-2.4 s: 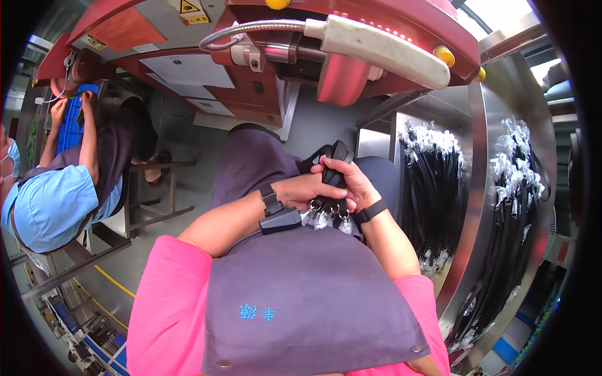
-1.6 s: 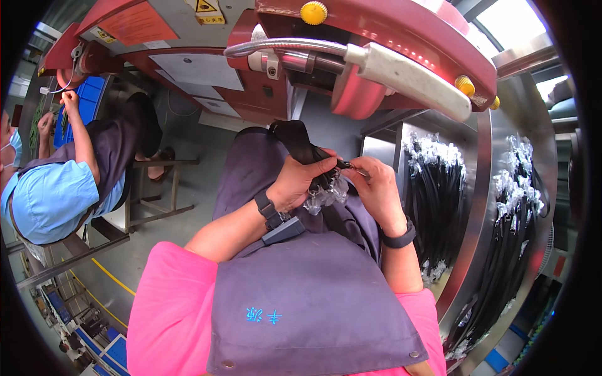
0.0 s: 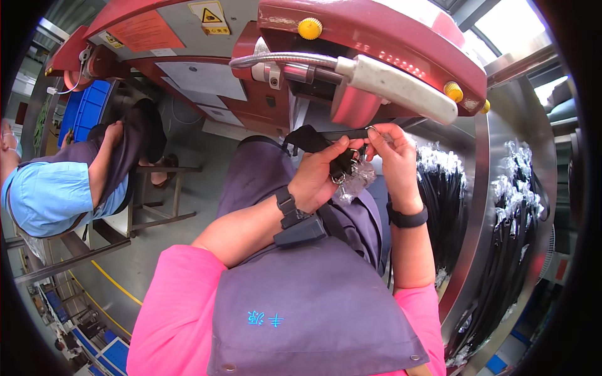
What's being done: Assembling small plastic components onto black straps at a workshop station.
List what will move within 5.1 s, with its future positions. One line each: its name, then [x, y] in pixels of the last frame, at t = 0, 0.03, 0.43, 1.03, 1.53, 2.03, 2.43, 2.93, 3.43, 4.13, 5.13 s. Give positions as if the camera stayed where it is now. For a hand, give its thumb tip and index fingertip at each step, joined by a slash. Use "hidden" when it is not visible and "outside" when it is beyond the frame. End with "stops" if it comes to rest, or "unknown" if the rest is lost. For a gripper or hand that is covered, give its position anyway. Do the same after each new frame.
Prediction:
left hand: [344, 137]/[355, 140] [344, 137]/[356, 140] [343, 138]/[352, 140] [346, 135]/[358, 138] [348, 151]/[356, 151] [345, 154]/[347, 146] [341, 142]/[348, 140] [341, 137]/[353, 139] [339, 135]/[353, 137] [356, 139]/[364, 140] [343, 152]/[352, 151]
right hand: [370, 133]/[369, 130] [370, 133]/[369, 129] [368, 130]/[367, 127] [373, 129]/[372, 125] [376, 172]/[372, 165] [374, 165]/[377, 157] [371, 141]/[371, 138] [371, 131]/[368, 129] [370, 129]/[368, 124] [385, 135]/[384, 130] [355, 180]/[355, 170]

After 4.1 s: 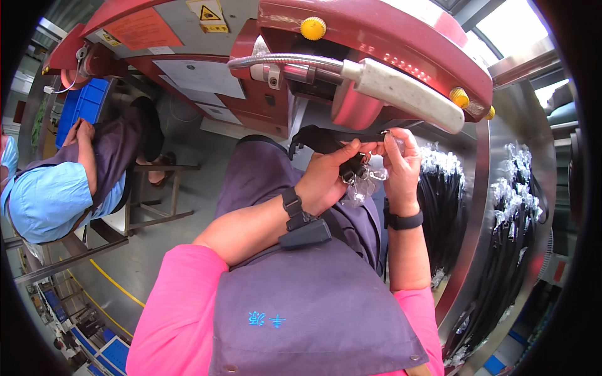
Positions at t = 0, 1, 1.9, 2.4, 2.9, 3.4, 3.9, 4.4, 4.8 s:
bundle of black straps with plastic-wrapped clasps: [348, 162] [336, 171] [335, 160] [335, 159] [343, 159] [339, 170] [336, 163] stops
left hand: [356, 141]/[365, 141] [343, 154]/[352, 152] [341, 140]/[347, 139] [340, 137]/[350, 137] [349, 137]/[359, 143] [349, 154]/[353, 150] [343, 143]/[348, 143] [339, 139]/[347, 141] [337, 139]/[346, 140]
right hand: [386, 137]/[385, 132] [355, 181]/[355, 171] [372, 135]/[368, 134] [372, 129]/[368, 127] [380, 137]/[378, 131] [378, 172]/[381, 159] [375, 138]/[374, 137] [372, 131]/[370, 129] [371, 129]/[369, 127]

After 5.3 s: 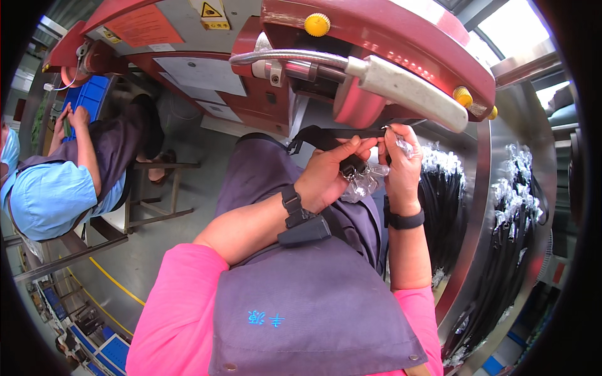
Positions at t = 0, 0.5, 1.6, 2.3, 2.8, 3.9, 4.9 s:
bundle of black straps with plastic-wrapped clasps: [348, 160] [355, 179] [334, 169] [336, 164] [337, 157] [343, 153] [336, 162]
left hand: [353, 138]/[360, 139] [368, 166]/[374, 163] [342, 151]/[352, 152] [341, 150]/[346, 145] [343, 137]/[354, 135] [348, 134]/[358, 135] [344, 145]/[349, 142]
right hand: [388, 130]/[388, 127] [406, 157]/[405, 160] [352, 187]/[356, 175] [369, 155]/[370, 150] [372, 132]/[370, 130] [378, 127]/[376, 125] [375, 147]/[377, 146]

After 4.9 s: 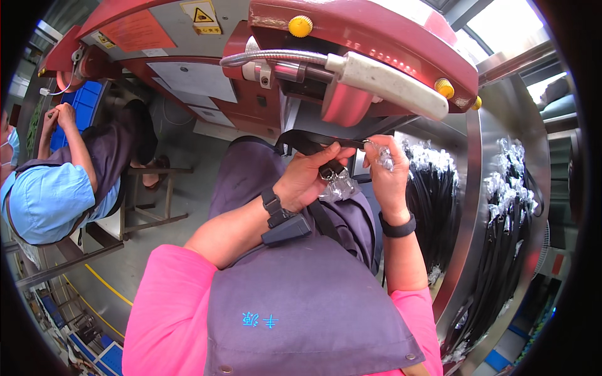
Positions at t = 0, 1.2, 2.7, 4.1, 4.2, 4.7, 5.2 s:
left hand: [335, 145]/[340, 141] [331, 133]/[341, 135] [327, 149]/[337, 149] [332, 135]/[343, 136] [333, 135]/[344, 137] [347, 134]/[358, 137] [336, 149]/[342, 146]
right hand: [365, 145]/[367, 144] [365, 124]/[364, 124] [349, 168]/[354, 164] [361, 126]/[358, 127] [362, 125]/[358, 126] [378, 126]/[375, 126] [365, 168]/[367, 155]

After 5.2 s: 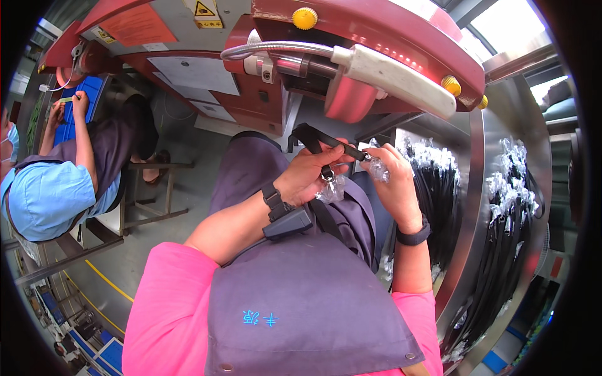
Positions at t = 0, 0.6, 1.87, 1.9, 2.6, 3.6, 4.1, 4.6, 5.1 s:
left hand: [338, 146]/[345, 143] [335, 137]/[341, 141] [344, 132]/[352, 133] [346, 132]/[354, 133] [336, 142]/[348, 157] [333, 139]/[342, 138] [335, 132]/[348, 135] [335, 130]/[347, 132] [341, 129]/[355, 131]
right hand: [368, 165]/[370, 152] [368, 132]/[367, 132] [375, 122]/[379, 121] [378, 122]/[383, 122] [413, 142]/[405, 138] [360, 145]/[365, 140] [364, 128]/[363, 130] [363, 124]/[363, 125] [372, 122]/[371, 122]

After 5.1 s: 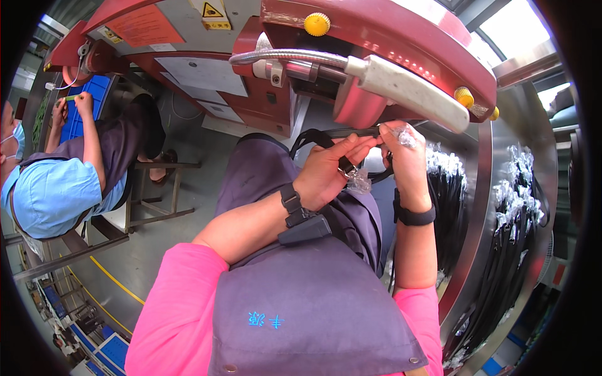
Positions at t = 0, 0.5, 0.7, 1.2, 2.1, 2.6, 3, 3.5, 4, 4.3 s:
bundle of black straps with plastic-wrapped clasps: [339, 156] [344, 164] [334, 156] [325, 149] [323, 146] [332, 145] [335, 161] [337, 171] [328, 159] [320, 151]
left hand: [351, 134]/[364, 137] [353, 153]/[360, 159] [352, 152]/[358, 155] [350, 144]/[358, 147] [348, 137]/[359, 139] [360, 140]/[370, 143] [361, 163]/[369, 161] [365, 177]/[369, 171] [351, 154]/[360, 162] [342, 141]/[356, 148]
right hand: [381, 127]/[381, 128] [370, 174]/[367, 158] [376, 168]/[380, 158] [375, 143]/[376, 143] [373, 128]/[372, 126] [385, 133]/[385, 130] [398, 165]/[399, 161] [406, 184]/[408, 180] [388, 160]/[390, 157] [380, 140]/[381, 141]

